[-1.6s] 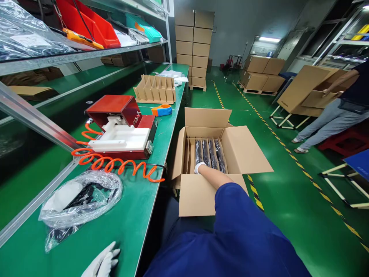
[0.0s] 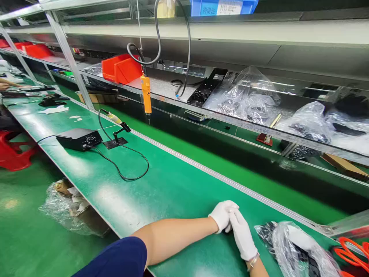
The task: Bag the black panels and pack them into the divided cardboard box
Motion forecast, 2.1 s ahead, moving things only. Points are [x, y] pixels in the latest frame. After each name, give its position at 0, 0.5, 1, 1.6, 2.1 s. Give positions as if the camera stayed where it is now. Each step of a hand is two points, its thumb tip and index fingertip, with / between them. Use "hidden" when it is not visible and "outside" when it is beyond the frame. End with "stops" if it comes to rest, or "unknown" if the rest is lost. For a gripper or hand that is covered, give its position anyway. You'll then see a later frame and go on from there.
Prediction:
left hand: [235, 207]/[239, 209] [236, 209]/[240, 209] [236, 209]/[239, 209] [236, 210]/[240, 211] [236, 213]/[237, 220]

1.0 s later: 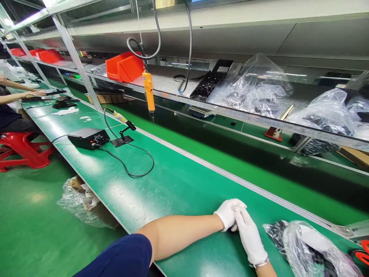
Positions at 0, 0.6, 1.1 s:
left hand: [244, 208]/[247, 208] [243, 208]/[247, 209] [243, 212]/[245, 218]

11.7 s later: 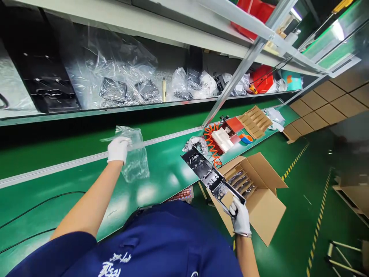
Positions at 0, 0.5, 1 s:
long black panel: [212, 179] [217, 145] [202, 144]
clear plastic bag: [133, 154] [155, 157] [176, 163]
left hand: [128, 136]/[127, 134] [173, 168]/[171, 167] [162, 141]/[157, 135]
right hand: [233, 197]/[235, 201] [238, 153]/[240, 156] [234, 143]/[233, 146]

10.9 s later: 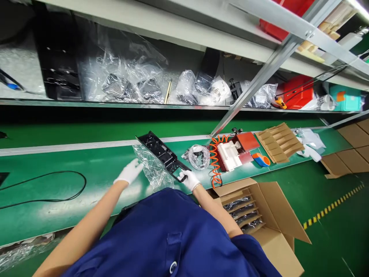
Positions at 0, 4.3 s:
long black panel: [164, 156] [150, 174]
clear plastic bag: [153, 168] [142, 180]
left hand: [142, 164]/[137, 158] [41, 162]/[43, 154]

